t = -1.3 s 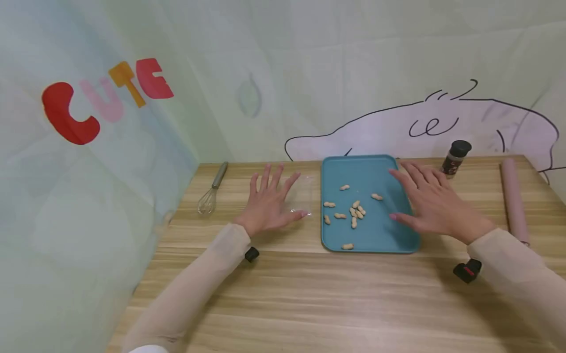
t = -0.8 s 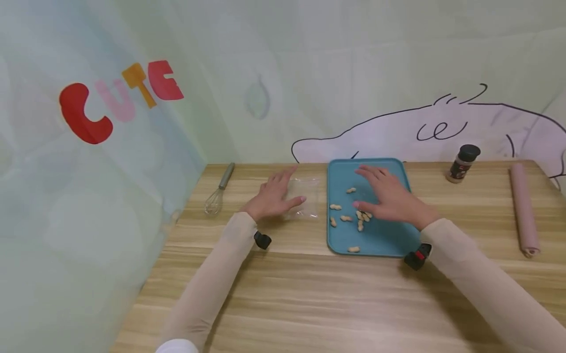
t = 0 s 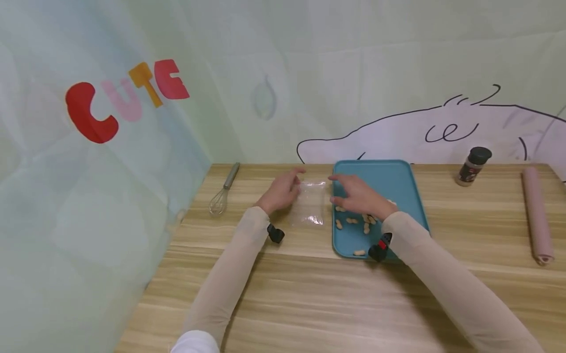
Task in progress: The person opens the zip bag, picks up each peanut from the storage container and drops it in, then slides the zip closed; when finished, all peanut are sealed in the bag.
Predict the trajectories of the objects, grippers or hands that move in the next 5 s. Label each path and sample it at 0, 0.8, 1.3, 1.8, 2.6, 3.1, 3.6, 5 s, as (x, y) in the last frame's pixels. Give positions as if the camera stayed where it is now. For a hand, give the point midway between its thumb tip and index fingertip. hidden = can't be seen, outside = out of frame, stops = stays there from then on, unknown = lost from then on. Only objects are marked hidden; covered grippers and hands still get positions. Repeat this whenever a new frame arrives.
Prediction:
clear plastic zip bag: (310, 203) (315, 214) (322, 219) (330, 206) (332, 197) (336, 196) (340, 197) (339, 202)
left hand: (292, 179) (305, 181) (313, 185) (315, 175) (321, 185) (322, 188) (322, 188) (324, 198)
right hand: (318, 187) (317, 189) (320, 195) (329, 187) (324, 188) (328, 190) (332, 187) (330, 199)

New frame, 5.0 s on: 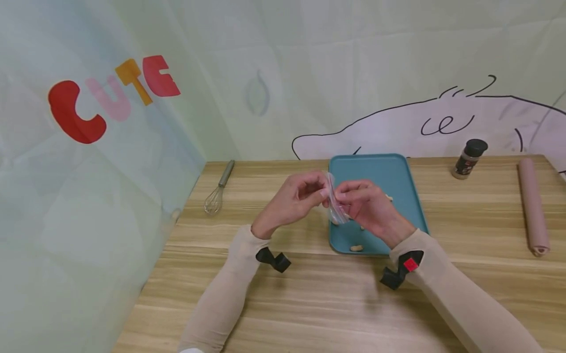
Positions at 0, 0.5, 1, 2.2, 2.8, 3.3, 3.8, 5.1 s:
clear plastic zip bag: (334, 199) (331, 197) (329, 194) (334, 203) (338, 198) (345, 201) (343, 202) (319, 185)
left hand: (319, 195) (320, 194) (316, 191) (322, 200) (315, 195) (344, 199) (341, 200) (320, 179)
right hand: (326, 195) (320, 194) (323, 191) (322, 194) (342, 192) (341, 193) (346, 194) (371, 193)

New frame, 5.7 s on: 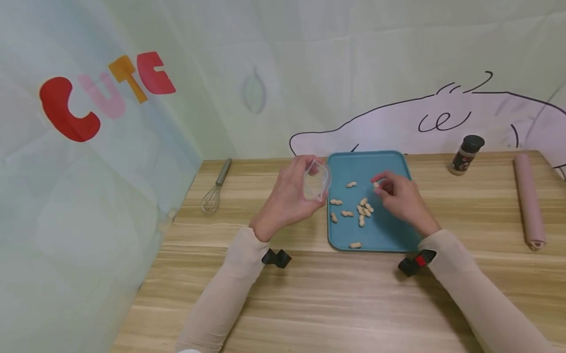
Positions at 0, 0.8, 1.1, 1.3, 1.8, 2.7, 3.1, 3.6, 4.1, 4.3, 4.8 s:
clear plastic zip bag: (316, 182) (318, 184) (320, 185) (321, 186) (322, 188) stops
peanut in shell: (377, 185) (346, 180) (339, 178) (337, 180) (334, 182) (328, 187) hidden hidden hidden hidden hidden
left hand: (312, 179) (314, 182) (315, 183) (317, 185) (320, 187) stops
right hand: (362, 185) (337, 178) (330, 178) (325, 181) (322, 183) (321, 181) (333, 175) (346, 192) (352, 196) stops

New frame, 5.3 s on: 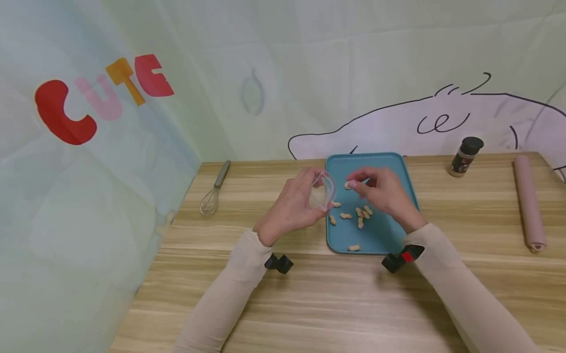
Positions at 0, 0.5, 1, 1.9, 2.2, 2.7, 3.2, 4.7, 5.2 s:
peanut in shell: (349, 183) (340, 179) (319, 185) hidden hidden hidden hidden hidden hidden
peanut in shell: (359, 212) (359, 212) (359, 212) (359, 212) (358, 210) (357, 205) (357, 188) (339, 195) (335, 195)
right hand: (337, 182) (327, 178) (327, 182) (344, 204) (344, 208) (343, 203) (344, 188) (326, 194) (327, 195)

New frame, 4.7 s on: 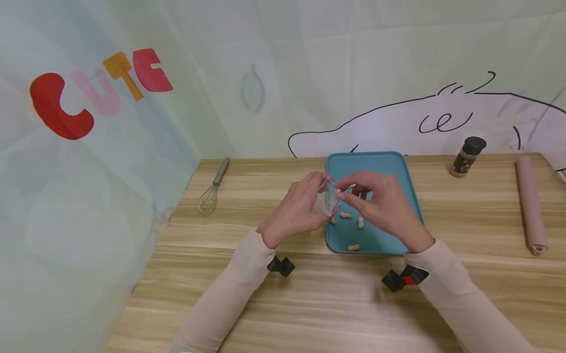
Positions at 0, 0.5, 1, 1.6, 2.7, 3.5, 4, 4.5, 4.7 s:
peanut in shell: (353, 247) (353, 247) (353, 247) (352, 248) (352, 205) (344, 183) (335, 190) hidden hidden
right hand: (326, 192) (326, 194) (336, 222) (344, 247) (342, 206) (336, 183) (330, 188) (333, 187) (340, 185)

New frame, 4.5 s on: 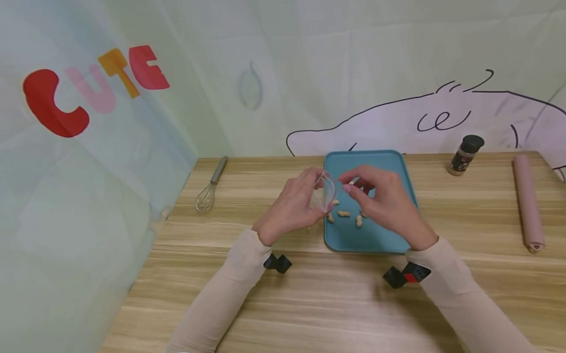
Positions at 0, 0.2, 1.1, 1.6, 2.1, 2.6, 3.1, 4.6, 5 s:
peanut in shell: hidden (367, 208) (365, 207) (365, 206) (364, 201) (357, 180) (342, 187) hidden hidden
right hand: (331, 186) (339, 184) (352, 206) (353, 206) (354, 199) (346, 180) (332, 187) (350, 208) (348, 210)

